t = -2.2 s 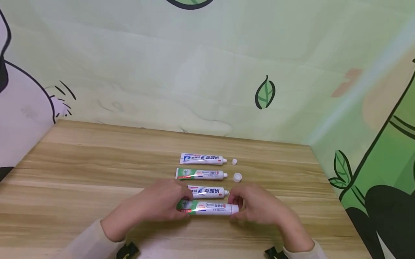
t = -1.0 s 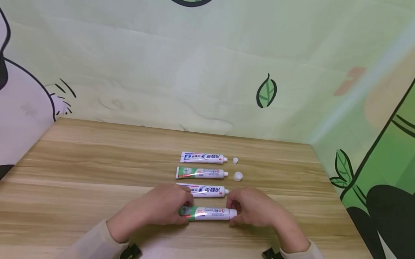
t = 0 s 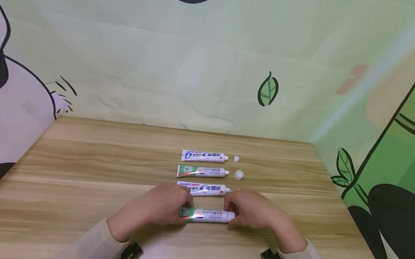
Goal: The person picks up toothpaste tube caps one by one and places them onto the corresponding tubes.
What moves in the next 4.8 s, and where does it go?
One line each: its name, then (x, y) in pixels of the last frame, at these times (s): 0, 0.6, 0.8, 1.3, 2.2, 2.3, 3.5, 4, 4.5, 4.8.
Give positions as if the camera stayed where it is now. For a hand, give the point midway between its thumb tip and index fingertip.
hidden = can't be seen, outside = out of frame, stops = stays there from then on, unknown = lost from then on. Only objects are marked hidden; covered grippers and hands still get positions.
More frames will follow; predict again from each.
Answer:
left hand: (186, 210) (185, 211) (186, 212) (186, 212) (193, 191) (193, 190) (195, 186) stops
right hand: (224, 214) (224, 214) (224, 214) (224, 214) (232, 193) (232, 191) stops

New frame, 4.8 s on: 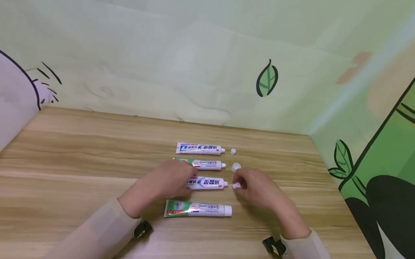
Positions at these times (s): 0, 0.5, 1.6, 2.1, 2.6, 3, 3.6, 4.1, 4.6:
white and blue toothpaste tube: (198, 183) (199, 184) (201, 177) (201, 172) (202, 169) stops
small white toothpaste cap: (236, 186) (238, 185) (241, 173) (241, 169) (241, 172) stops
left hand: (190, 181) (191, 182) (193, 174) (192, 172) (191, 170) (192, 169) (194, 169) stops
right hand: (230, 183) (232, 183) (234, 170) (234, 168) (234, 171) stops

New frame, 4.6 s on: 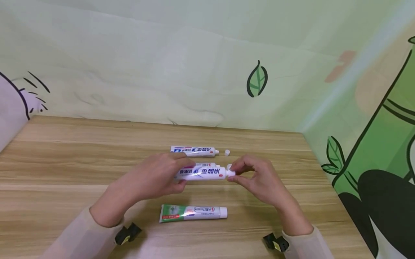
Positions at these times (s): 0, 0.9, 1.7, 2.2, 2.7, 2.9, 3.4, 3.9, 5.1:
left hand: (189, 170) (192, 169) (192, 168) (192, 168) (195, 168) (196, 166) stops

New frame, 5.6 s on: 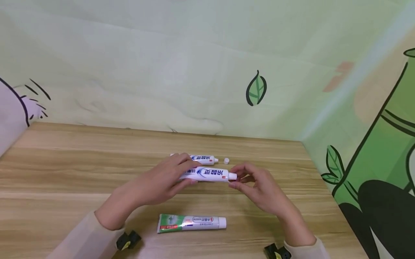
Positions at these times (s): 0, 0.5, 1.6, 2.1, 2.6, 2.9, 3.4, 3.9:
left hand: (198, 171) (198, 171) (199, 172) (199, 171) (198, 171) (197, 171) (195, 174) (187, 179)

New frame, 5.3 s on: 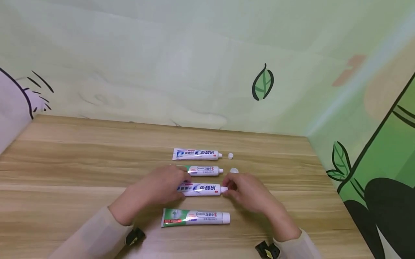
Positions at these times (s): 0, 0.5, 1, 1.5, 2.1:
left hand: (188, 185) (187, 186) (187, 180) (187, 169) (190, 170)
right hand: (220, 186) (220, 186) (224, 184) (229, 174) (227, 170)

